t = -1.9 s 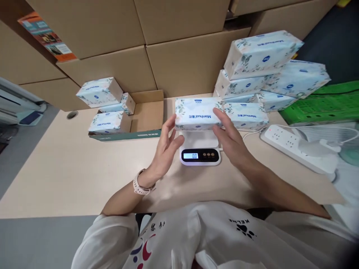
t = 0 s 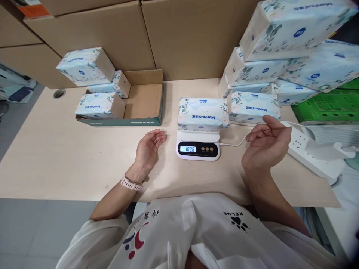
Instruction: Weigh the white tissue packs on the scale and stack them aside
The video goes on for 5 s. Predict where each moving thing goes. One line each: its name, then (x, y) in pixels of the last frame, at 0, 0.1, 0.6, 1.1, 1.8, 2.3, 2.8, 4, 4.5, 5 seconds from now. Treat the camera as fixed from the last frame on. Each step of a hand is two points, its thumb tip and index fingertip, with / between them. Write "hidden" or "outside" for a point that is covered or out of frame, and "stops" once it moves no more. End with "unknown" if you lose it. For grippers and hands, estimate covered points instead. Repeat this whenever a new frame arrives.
white floral tissue pack: (203, 114) (203, 114) (203, 114) (203, 114) (203, 114) (203, 115) (343, 26) hidden hidden (355, 39)
white floral tissue pack: (100, 106) (100, 106) (100, 106) (100, 106) (100, 106) (100, 106) (100, 106) (100, 106) (112, 109) (126, 73)
left hand: (155, 133)/(158, 132) (155, 133)/(158, 132) (155, 133)/(158, 132) (154, 133)/(158, 132) (149, 129)/(162, 128) (157, 115)/(172, 111) (249, 60)/(259, 39) (77, 74)/(81, 70) (89, 101)/(89, 108) (76, 69)/(113, 82)
right hand: (300, 123)/(263, 119) (300, 122)/(262, 119) (295, 122)/(260, 120) (291, 121)/(259, 119) (265, 121)/(237, 118) (237, 126)/(227, 115) (342, 84)/outside unknown

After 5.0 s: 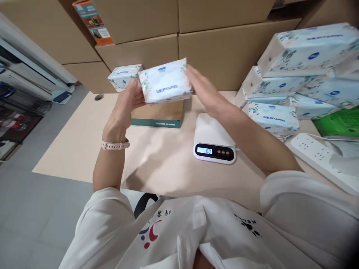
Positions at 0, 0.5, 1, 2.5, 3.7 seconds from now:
white floral tissue pack: (165, 82) (224, 121) (290, 98) stops
left hand: (137, 78)/(153, 88) (207, 112)/(210, 122) (184, 128)/(187, 126) stops

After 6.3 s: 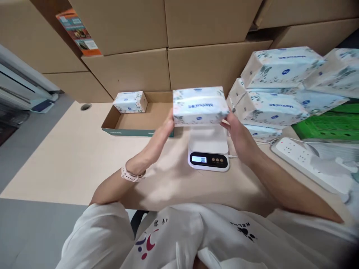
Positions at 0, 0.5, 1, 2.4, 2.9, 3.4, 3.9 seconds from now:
white floral tissue pack: (200, 105) (213, 128) stops
left hand: (165, 112)/(180, 102) (190, 142)/(191, 128) (174, 141)/(183, 131) (175, 143)/(182, 135) (175, 142)/(183, 133) (174, 142)/(184, 132) (174, 138)/(186, 130)
right hand: (227, 116)/(214, 105) (242, 146)/(235, 131) (262, 142)/(242, 135) (262, 140)/(241, 135) (260, 140)/(240, 135) (254, 141)/(236, 133) (248, 141)/(233, 133)

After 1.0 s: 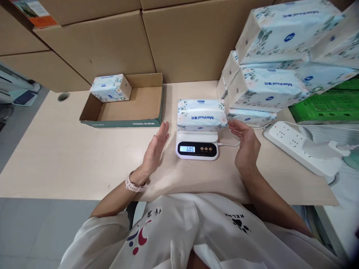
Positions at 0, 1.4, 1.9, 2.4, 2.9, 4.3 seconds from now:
left hand: (154, 133)/(168, 121) (156, 135)/(167, 125) (156, 134)/(168, 123) (155, 134)/(169, 122) (155, 129)/(171, 119) (78, 73)/(78, 71)
right hand: (251, 129)/(232, 121) (252, 126)/(231, 122) (250, 126)/(230, 122) (244, 128)/(226, 119) (238, 128)/(224, 120) (319, 79)/(292, 67)

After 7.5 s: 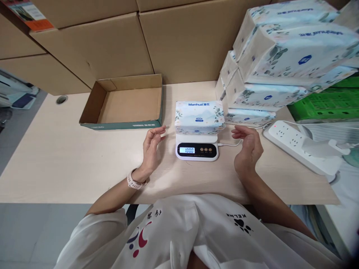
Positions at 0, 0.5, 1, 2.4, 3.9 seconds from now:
white floral tissue pack: (200, 117) (200, 117) (200, 117) (200, 117) (115, 68)
left hand: (159, 133)/(163, 130) (160, 132)/(164, 130) (157, 133)/(172, 125) (158, 131)/(172, 121) unknown
right hand: (250, 135)/(233, 128) (246, 135)/(231, 127) (241, 136)/(228, 121) (239, 136)/(230, 119) (131, 88)/(136, 64)

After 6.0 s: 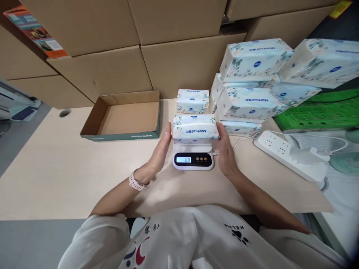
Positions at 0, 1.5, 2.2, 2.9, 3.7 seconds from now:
right hand: (220, 141)/(220, 122) (239, 141)/(226, 128) (238, 141)/(226, 127) (237, 141)/(224, 128) (215, 142)/(221, 122)

